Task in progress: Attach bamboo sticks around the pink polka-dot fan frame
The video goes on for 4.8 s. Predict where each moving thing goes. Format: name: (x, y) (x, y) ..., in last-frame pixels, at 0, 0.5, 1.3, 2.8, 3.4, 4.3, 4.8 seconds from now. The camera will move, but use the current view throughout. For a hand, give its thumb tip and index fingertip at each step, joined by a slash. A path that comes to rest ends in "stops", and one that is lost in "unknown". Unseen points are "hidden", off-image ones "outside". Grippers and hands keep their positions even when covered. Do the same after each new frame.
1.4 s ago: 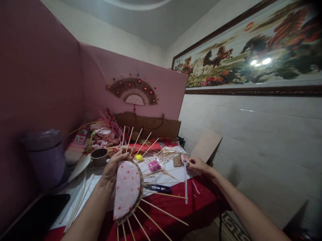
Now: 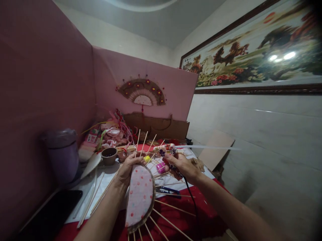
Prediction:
right hand: (165, 153)/(166, 163) (164, 151)/(163, 161) (160, 161)/(161, 160) (158, 162)/(161, 164) (157, 162)/(158, 162) (158, 161)/(162, 162) (165, 154)/(166, 160)

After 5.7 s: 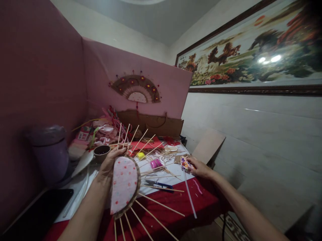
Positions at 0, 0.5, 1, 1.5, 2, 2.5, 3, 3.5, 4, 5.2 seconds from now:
pink polka-dot fan frame with bamboo sticks: (125, 185) (129, 189) stops
left hand: (128, 149)/(129, 146) (134, 152)/(133, 150) (134, 151)/(133, 148) (134, 152)/(134, 149) (136, 152)/(135, 150) stops
right hand: (191, 169)/(186, 160) (151, 152)/(148, 152) (146, 151)/(146, 154) (146, 153)/(149, 156) (143, 151)/(143, 152) (144, 149)/(144, 150) (144, 149)/(144, 150) (144, 149)/(144, 150) stops

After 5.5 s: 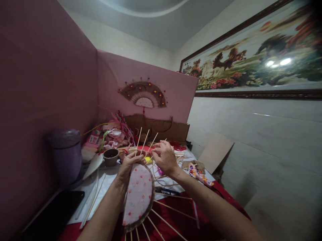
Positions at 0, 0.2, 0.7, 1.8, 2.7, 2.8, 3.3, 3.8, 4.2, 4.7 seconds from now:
pink polka-dot fan frame with bamboo sticks: (139, 195) (139, 194) (138, 193) (133, 189) (136, 193) (137, 193) (140, 195) (146, 198) (144, 196) (140, 194)
thin jute twine: (150, 153) (155, 148) (169, 159) (176, 156) (165, 162) (165, 162) (161, 164) (155, 166) (158, 168) (169, 161)
left hand: (144, 156)/(144, 152) (143, 155)/(143, 152) (141, 155)/(141, 151) (135, 155)/(136, 151) (140, 156)/(140, 152) (141, 157)/(141, 152) (143, 158)/(144, 153) (149, 159)/(149, 155) (145, 157)/(147, 152) (143, 157)/(144, 152)
right hand: (154, 152)/(151, 154) (159, 148)/(158, 145) (176, 152)/(173, 157) (180, 143)/(180, 147) (168, 160)/(166, 164) (168, 160)/(167, 163) (168, 163)/(163, 162) (161, 181)/(153, 165) (162, 173)/(159, 170) (173, 157)/(169, 157)

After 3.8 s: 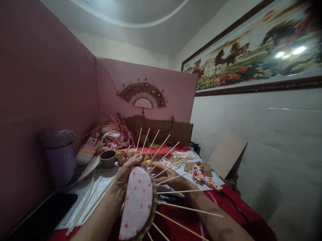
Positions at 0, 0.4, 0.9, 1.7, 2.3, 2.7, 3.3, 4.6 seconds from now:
pink polka-dot fan frame with bamboo sticks: (139, 202) (137, 200) (133, 198) (133, 201) (132, 199) stops
thin jute twine: (150, 166) (154, 169) (167, 162) (173, 151) (169, 160) (166, 164) (165, 166) (163, 168)
left hand: (144, 159)/(145, 154) (140, 157)/(142, 152) (138, 156)/(139, 152) (141, 160)/(142, 155) (139, 158)/(140, 152) stops
right hand: (156, 183)/(148, 166) (158, 174)/(155, 171) (171, 157)/(168, 156) (179, 151)/(180, 145) (173, 159)/(172, 155) (169, 164)/(170, 166) (169, 173)/(169, 170) (165, 176)/(166, 176)

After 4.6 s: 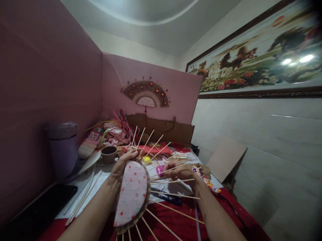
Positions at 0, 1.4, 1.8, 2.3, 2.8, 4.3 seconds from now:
pink polka-dot fan frame with bamboo sticks: (133, 193) (133, 196) (133, 203) (132, 204) (133, 202) (137, 200)
thin jute twine: (164, 166) (163, 168) (162, 168) (162, 168) (162, 168) (145, 154)
left hand: (138, 153)/(140, 149) (140, 152)/(143, 151) (143, 163)/(147, 156) (142, 162)/(146, 157) (141, 161)/(144, 154) (145, 160)/(149, 156)

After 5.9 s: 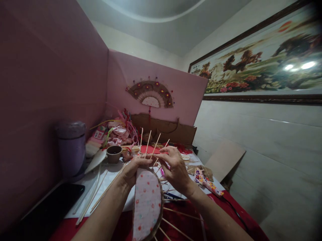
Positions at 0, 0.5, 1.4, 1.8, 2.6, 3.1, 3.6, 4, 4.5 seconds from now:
thin jute twine: (153, 156) (153, 157) (153, 156) (153, 155) (153, 155) (165, 151) (160, 168) (162, 165) (165, 163)
right hand: (161, 160)/(155, 156) (156, 157)/(156, 158) (155, 156)/(157, 157) (155, 155)/(157, 156) (156, 153)/(157, 156) (170, 149)/(168, 153) (163, 169)/(165, 171) (167, 167)/(168, 171) (167, 166)/(169, 168)

